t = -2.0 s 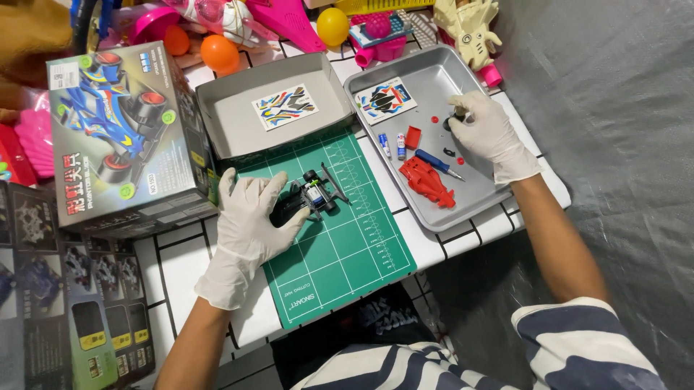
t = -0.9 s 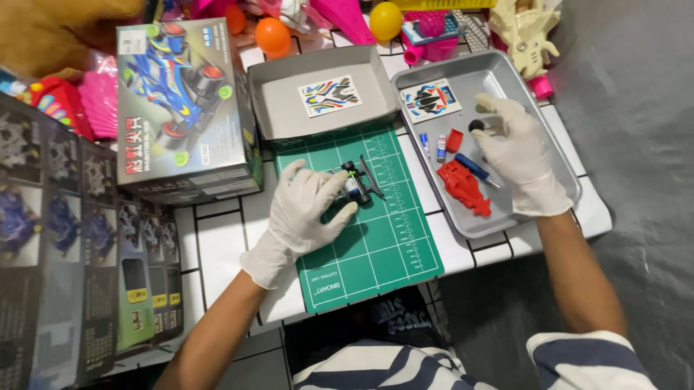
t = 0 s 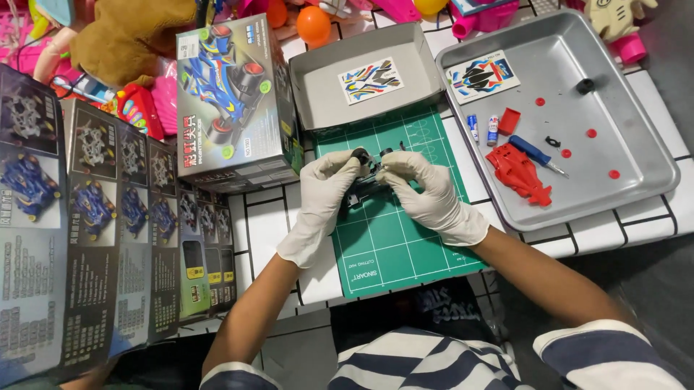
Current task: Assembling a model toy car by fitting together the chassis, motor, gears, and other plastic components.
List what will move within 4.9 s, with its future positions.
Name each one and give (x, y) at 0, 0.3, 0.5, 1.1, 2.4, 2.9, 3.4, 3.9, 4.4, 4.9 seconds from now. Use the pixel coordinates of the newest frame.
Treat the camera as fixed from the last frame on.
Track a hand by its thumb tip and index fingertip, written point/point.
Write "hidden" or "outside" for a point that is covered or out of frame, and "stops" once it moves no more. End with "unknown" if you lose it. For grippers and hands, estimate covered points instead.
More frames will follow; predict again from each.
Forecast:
small black wheel: (361, 157) (364, 161) (363, 162) (363, 161) (372, 164) (357, 154) (396, 143) (431, 129) (430, 135) (427, 145)
thin metal axle rod: (377, 165) (376, 169) (376, 169) (372, 168) hidden (371, 184) (386, 156) (417, 139) (409, 146) (400, 154)
left hand: (366, 157)/(361, 152) (372, 163)/(363, 158) (375, 165)/(366, 159) (370, 162)/(364, 156) (371, 171)/(369, 167) (364, 157)/(361, 153) (358, 165)/(344, 132) (352, 205)/(327, 200) (354, 172)/(342, 162) (357, 173)/(350, 161)
right hand: (379, 173)/(378, 162) (389, 170)/(376, 161) (388, 168)/(378, 166) (385, 169)/(373, 167) (392, 175)/(377, 173) (403, 166)/(383, 152) (391, 148)/(398, 129) (418, 135)/(428, 114) (413, 144)/(421, 121) (412, 153)/(416, 134)

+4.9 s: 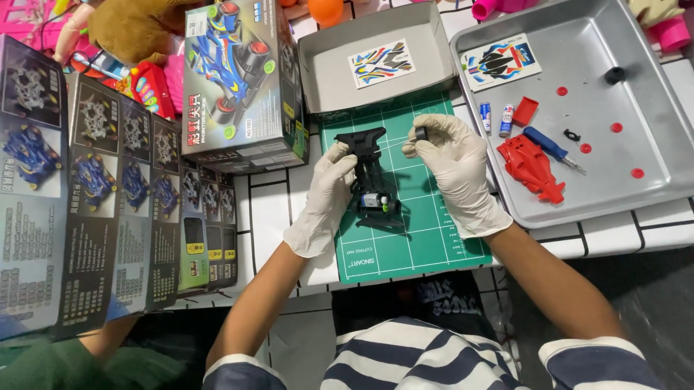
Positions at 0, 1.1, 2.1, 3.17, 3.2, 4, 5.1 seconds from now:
black toy car chassis with motor: (371, 177) (378, 174) (394, 186) (394, 185) (393, 185) (370, 177) (395, 176)
small black wheel: (421, 133) (408, 135) hidden hidden hidden (401, 139) (394, 146)
left hand: (357, 160)/(352, 148) (365, 164)/(354, 151) (401, 185)/(384, 133) (405, 186)/(390, 142) (405, 185)/(390, 142) (364, 161)/(368, 140) (413, 184)/(398, 143)
right hand: (411, 141)/(417, 122) (399, 144)/(407, 121) (393, 145)/(393, 139) (398, 144)/(397, 143) (398, 144)/(396, 143) (404, 134)/(401, 134) (410, 146)/(400, 150)

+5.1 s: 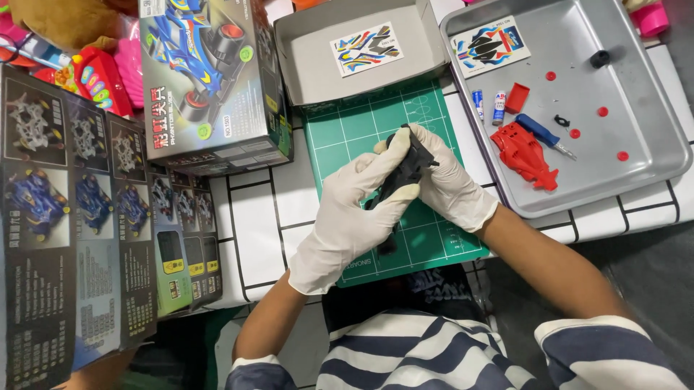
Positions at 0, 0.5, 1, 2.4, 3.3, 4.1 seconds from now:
black toy car chassis with motor: (401, 175) (388, 178) (354, 170) (391, 172) (397, 178) (405, 189)
left hand: (420, 183)/(404, 140) (386, 175)/(390, 129) (355, 145)/(371, 148) (385, 185)/(372, 166) (425, 204)/(388, 148) (414, 196)/(391, 151)
right hand: (411, 141)/(398, 144) (412, 134)/(409, 133) (387, 154)/(393, 136) (382, 159)/(378, 147) (399, 146)/(384, 142) (398, 150)/(385, 144)

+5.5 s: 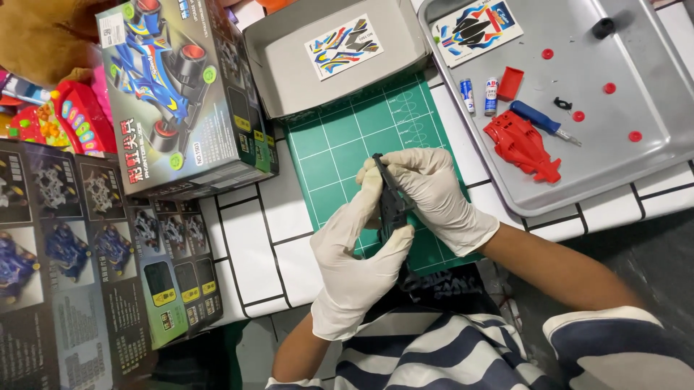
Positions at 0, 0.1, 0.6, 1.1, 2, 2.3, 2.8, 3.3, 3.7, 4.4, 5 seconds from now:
black toy car chassis with motor: (391, 204) (392, 203) (351, 188) (362, 164) (372, 185) (378, 195) (382, 199) (382, 199) (384, 202) (387, 199) (361, 201)
small black wheel: hidden hidden (376, 160) hidden hidden hidden hidden hidden hidden hidden (386, 211)
small black wheel: (603, 28) (603, 28) (603, 28) (603, 28) (593, 17) (378, 157) (378, 166) (374, 170) (375, 174) stops
left hand: (405, 221)/(372, 178) (407, 223)/(374, 179) (344, 197)/(343, 185) (375, 193)/(343, 175) (384, 207)/(361, 164) (381, 216)/(368, 171) (384, 215)/(367, 172) (385, 218)/(368, 172) (388, 221)/(368, 174) (386, 214)/(366, 172) (352, 235)/(321, 174)
right hand: (385, 168)/(371, 169) (386, 169)/(370, 170) (380, 156)/(375, 142) (388, 174)/(385, 168) (603, 19)/(601, 44) (387, 159)/(378, 141) (384, 158)/(379, 152) (378, 168)/(376, 157) (380, 170)/(377, 159) (375, 177)/(372, 162) (385, 222)/(361, 155)

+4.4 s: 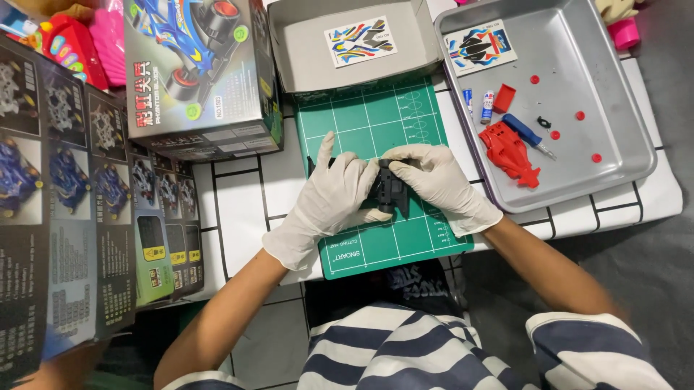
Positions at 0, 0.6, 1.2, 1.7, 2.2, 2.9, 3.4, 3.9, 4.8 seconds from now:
black toy car chassis with motor: (386, 190) (365, 186) (364, 190) (366, 150) (401, 152) (393, 166) (393, 185) (389, 185) (367, 188)
small black wheel: hidden (388, 199) (393, 206) (393, 149) (410, 125) (360, 151) (364, 196) (359, 204) (361, 203)
small black wheel: (385, 164) (382, 161) (391, 165) (377, 117) (405, 137) (412, 128) (391, 157) (367, 162) (354, 165)
red toy car body shell: (507, 154) (507, 154) (507, 154) (508, 150) (508, 146) (519, 167) (551, 136) (472, 141) (386, 177)
left hand: (382, 204)/(372, 160) (351, 219)/(330, 156) (352, 223)/(331, 151) (393, 197)/(318, 126) (451, 226)/(424, 168) (387, 171)/(351, 118) (380, 208)/(356, 124) (358, 219)/(348, 149) (361, 224)/(345, 152)
right hand: (383, 164)/(381, 150) (385, 209)/(372, 141) (381, 212)/(374, 155) (440, 160)/(444, 118) (519, 167)/(533, 152) (514, 181)/(514, 155) (540, 165)/(566, 137) (496, 168)/(494, 129) (407, 191)/(396, 169)

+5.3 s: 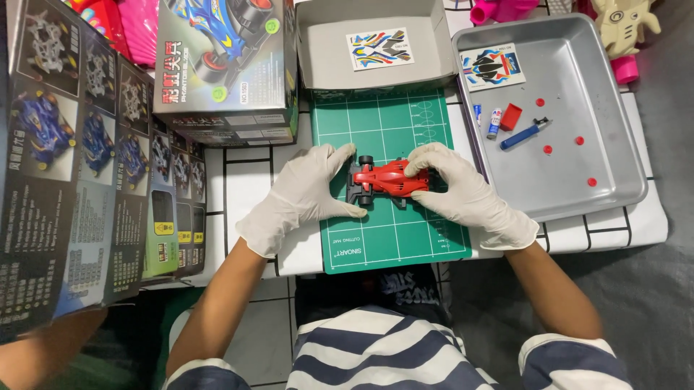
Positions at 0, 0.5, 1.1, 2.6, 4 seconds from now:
black toy car chassis with motor: (374, 186) (374, 188) (374, 187) (413, 145) (376, 173)
red toy car body shell: (391, 179) (391, 179) (390, 179) (404, 168) (393, 174)
left hand: (364, 220)/(353, 150) (365, 220)/(354, 150) (366, 220)/(353, 149) (408, 187)/(415, 149) (407, 173)/(389, 137)
right hand: (412, 193)/(407, 175) (408, 193)/(409, 177) (407, 195)/(406, 179) (412, 162)/(429, 129) (372, 196)/(398, 150)

